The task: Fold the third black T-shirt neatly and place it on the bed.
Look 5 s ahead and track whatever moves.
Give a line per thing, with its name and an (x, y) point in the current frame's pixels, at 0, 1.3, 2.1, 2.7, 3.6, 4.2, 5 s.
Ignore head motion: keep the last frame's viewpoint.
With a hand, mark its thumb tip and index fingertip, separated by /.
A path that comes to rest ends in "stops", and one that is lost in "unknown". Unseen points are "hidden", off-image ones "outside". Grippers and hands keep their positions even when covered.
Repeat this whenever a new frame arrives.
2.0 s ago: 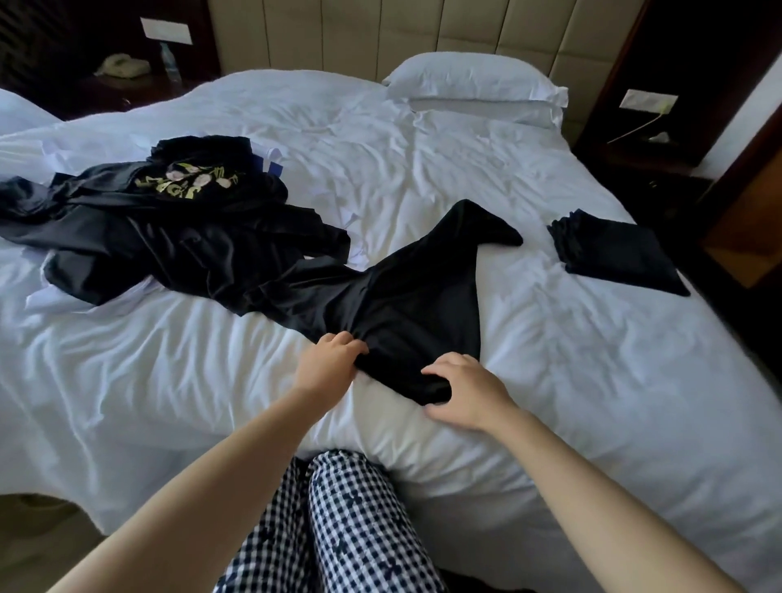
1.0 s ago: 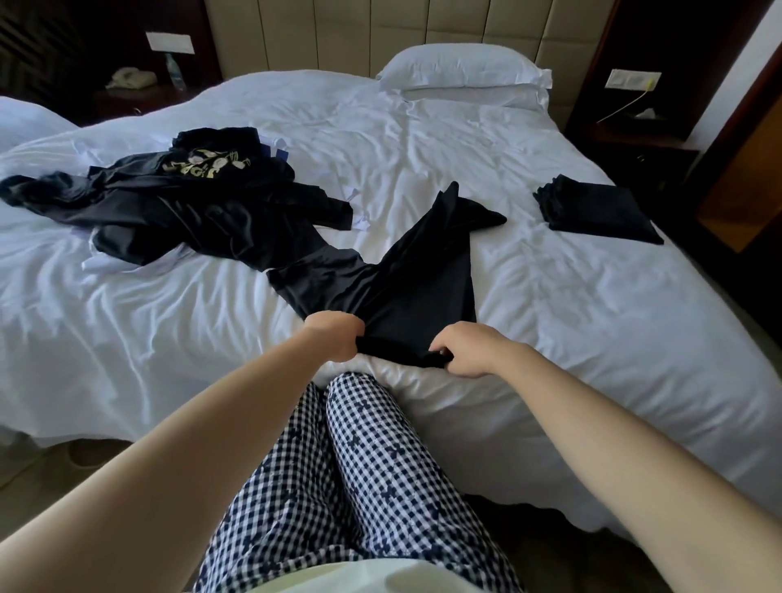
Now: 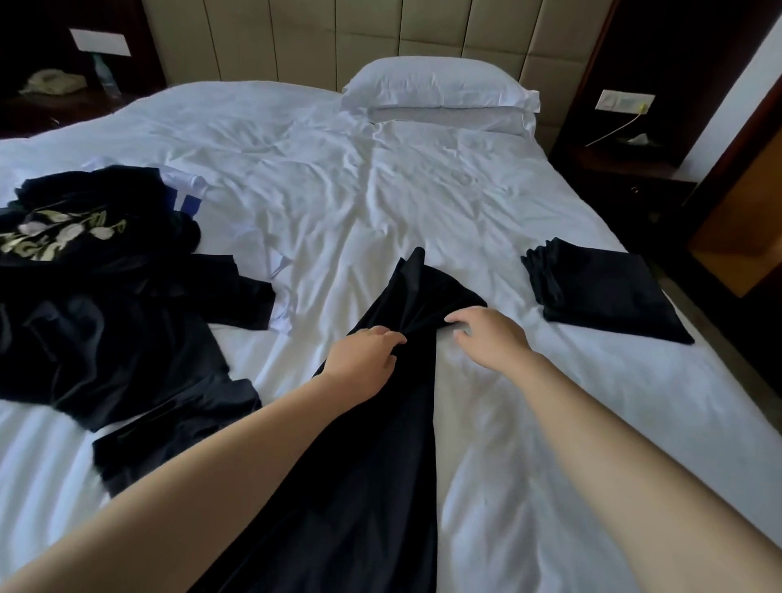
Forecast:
plain black garment: (367, 452) (377, 421) (368, 397) (318, 474) (321, 475) (361, 514) (349, 469)
left hand: (390, 349)/(407, 332) (392, 319)/(384, 324) (316, 315)/(325, 320) (178, 409)/(188, 388) (164, 436)/(159, 448) (359, 489)/(344, 481) outside/(309, 496)
right hand: (461, 324)/(446, 312) (477, 272)/(460, 270) (342, 276)/(335, 263) (271, 404)/(259, 390) (221, 520)/(219, 466) (431, 583)/(403, 547) (379, 527)/(368, 469)

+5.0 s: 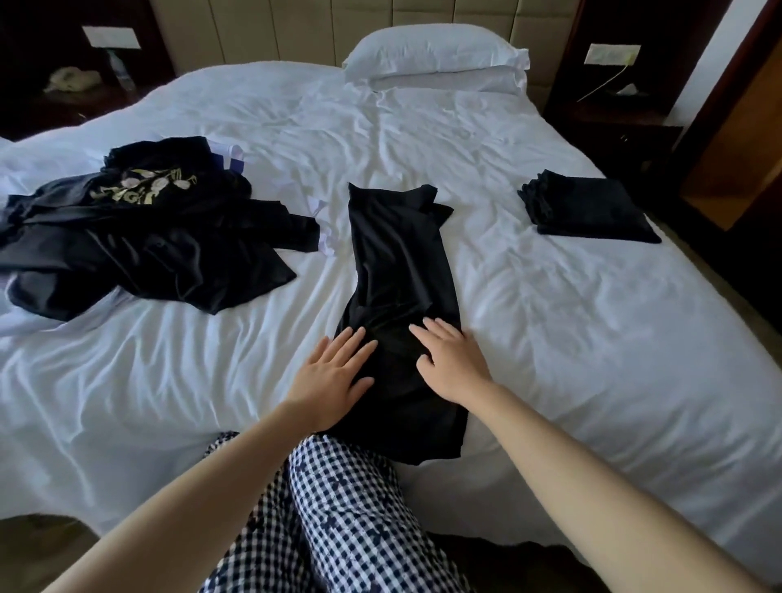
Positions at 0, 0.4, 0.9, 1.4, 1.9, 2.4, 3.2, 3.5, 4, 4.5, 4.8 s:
plain black garment: (401, 312) (401, 312) (400, 329) (402, 313) (400, 325) (402, 293) (399, 294) (400, 293) (401, 289) (415, 209) (429, 181)
left hand: (375, 376)/(374, 337) (369, 389)/(376, 348) (356, 456)/(368, 395) (354, 431)/(363, 385) (351, 360)/(342, 368) (360, 254)/(358, 265) (342, 310)/(335, 301) (351, 362)/(352, 317) (365, 343)/(367, 321) (347, 164)/(341, 151) outside
right hand: (424, 351)/(412, 321) (427, 363)/(422, 331) (446, 462)/(413, 395) (440, 383)/(432, 390) (443, 353)/(450, 375) (450, 253)/(451, 276) (452, 309)/(472, 281) (447, 356)/(451, 312) (464, 352)/(434, 337) (492, 158)/(490, 150) outside

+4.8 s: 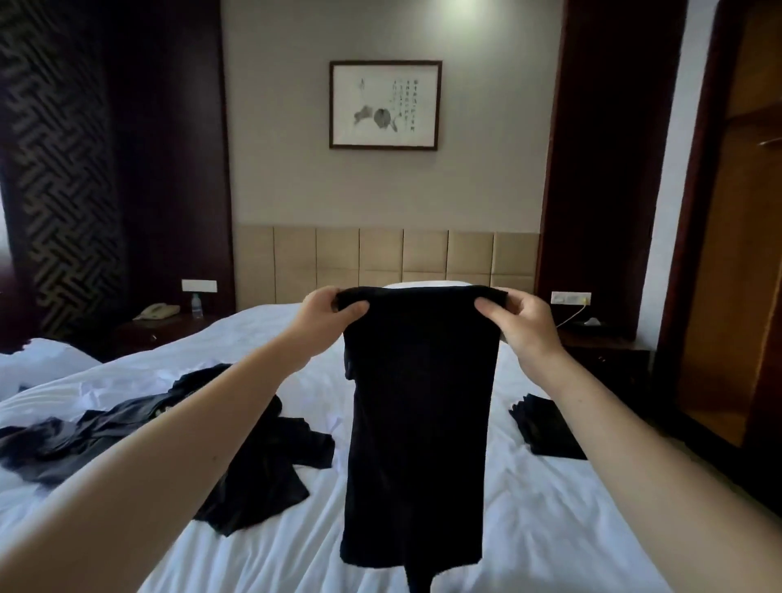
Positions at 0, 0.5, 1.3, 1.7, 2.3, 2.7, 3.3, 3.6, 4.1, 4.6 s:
plain black garment: (419, 422) (431, 438) (409, 361) (410, 496) (407, 530) (404, 542) (406, 532) (410, 536) (500, 469) (571, 404)
left hand: (365, 303)/(366, 302) (368, 299)/(371, 302) (361, 309)/(361, 310) (353, 450)/(351, 451) (363, 469)/(359, 470) (361, 485)/(352, 483) (369, 520)/(367, 488) (367, 528)/(372, 497) (458, 457)/(458, 425) (535, 393)/(532, 370)
right hand: (476, 299)/(475, 297) (474, 292)/(473, 292) (459, 309)/(457, 304) (459, 444)/(458, 440) (448, 467)/(452, 479) (445, 482)/(456, 472) (448, 515)/(443, 488) (456, 529)/(443, 492) (545, 464)/(532, 429) (609, 402)/(602, 374)

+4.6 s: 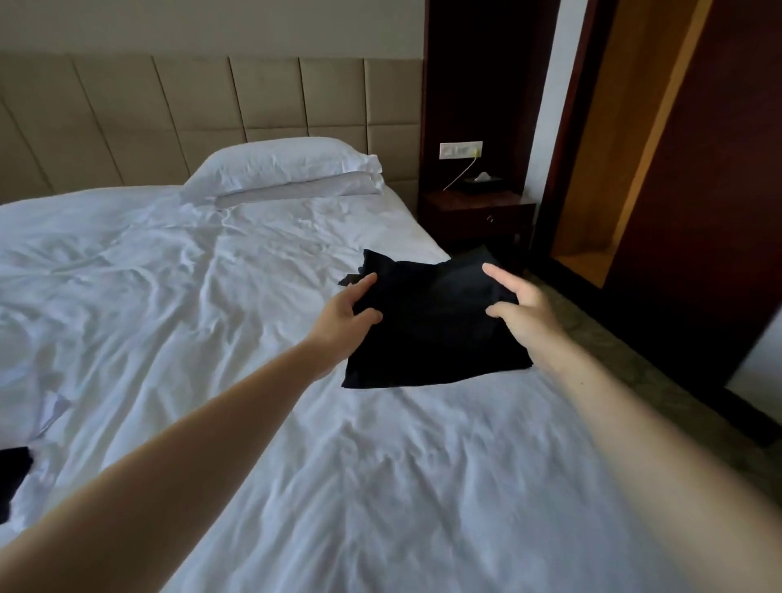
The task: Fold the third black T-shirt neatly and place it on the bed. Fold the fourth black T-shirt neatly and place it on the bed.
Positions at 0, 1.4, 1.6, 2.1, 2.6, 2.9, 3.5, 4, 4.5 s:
plain black garment: (434, 322) (398, 374) stops
left hand: (376, 314)/(374, 272) (339, 390)/(330, 349) (241, 456)/(237, 401) outside outside outside outside outside outside
right hand: (490, 309)/(482, 264) (418, 368)/(412, 337) (331, 415)/(325, 370) outside outside outside outside outside outside

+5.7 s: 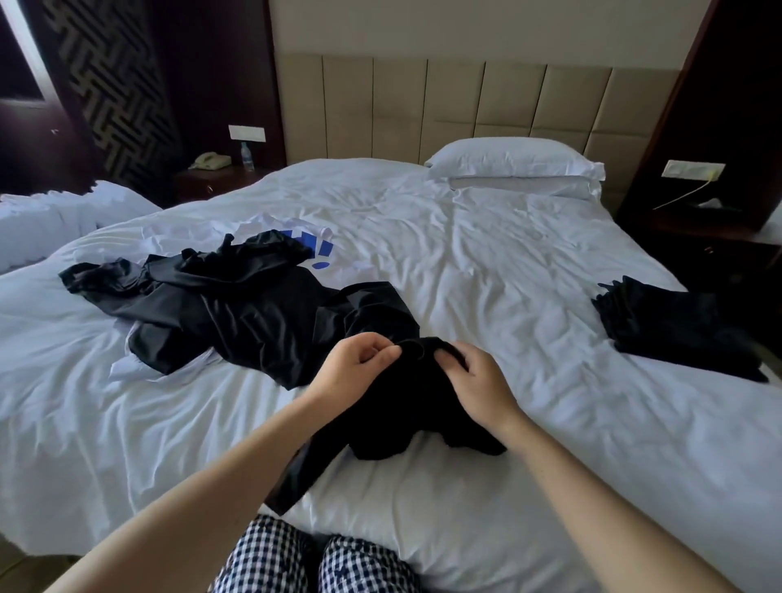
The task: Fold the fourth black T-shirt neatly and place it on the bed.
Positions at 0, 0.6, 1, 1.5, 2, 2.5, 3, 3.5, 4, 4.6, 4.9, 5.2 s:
black T-shirt with floral print: (391, 385) (460, 376) (449, 434) (449, 437) (449, 426) (419, 429) (418, 432) (416, 434) (415, 434) (416, 435) (416, 431) (414, 428)
left hand: (399, 350)/(397, 359) (411, 329)/(417, 317) (435, 413)/(430, 398) (435, 449)/(414, 451) (395, 371)/(389, 378) (373, 388)/(377, 384) (377, 469)/(364, 441) (370, 468)/(354, 448) (349, 463)/(364, 444) (352, 466)/(353, 457) (332, 431)/(334, 433) (323, 385)/(328, 388)
right hand: (436, 349)/(433, 371) (478, 227)/(467, 240) (465, 325)/(479, 338) (490, 377)/(497, 368) (505, 367)/(508, 383) (482, 373)/(492, 393) (471, 423)/(468, 422) (470, 440)/(468, 438) (474, 440)/(465, 445) (473, 441)/(464, 444) (477, 433)/(472, 430) (519, 372)/(507, 378)

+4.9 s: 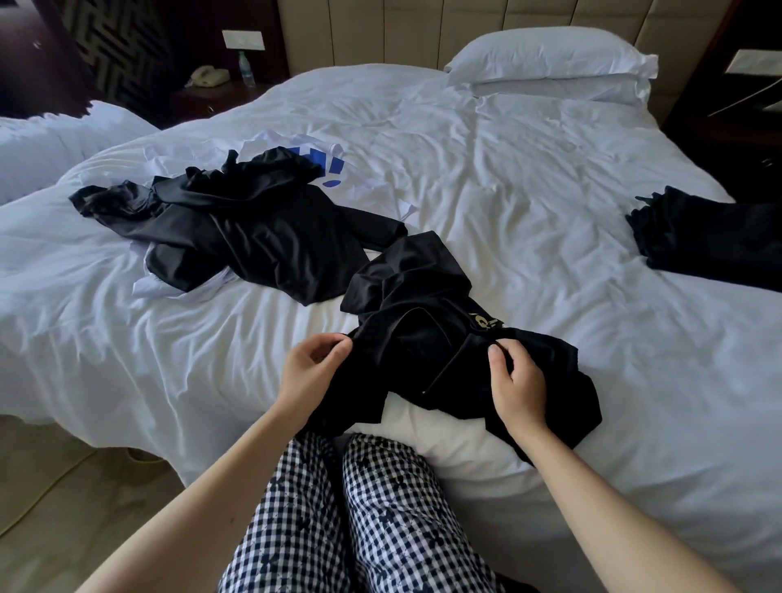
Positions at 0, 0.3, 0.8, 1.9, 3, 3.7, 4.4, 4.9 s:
black T-shirt with floral print: (434, 342) (431, 338) (437, 344) (473, 265) (543, 186) (518, 301) (515, 318) (513, 302)
left hand: (350, 341)/(352, 342) (339, 297)/(344, 300) (365, 325)/(365, 328) (450, 121)/(449, 122) (452, 149)/(454, 146) (416, 374)/(412, 369) (399, 408)/(413, 411) (362, 327)/(374, 322)
right hand: (495, 345)/(490, 343) (544, 282)/(531, 289) (533, 296)/(527, 308) (589, 145)/(583, 147) (660, 164)/(658, 167) (604, 410)/(594, 404) (624, 442)/(616, 453) (472, 331)/(454, 324)

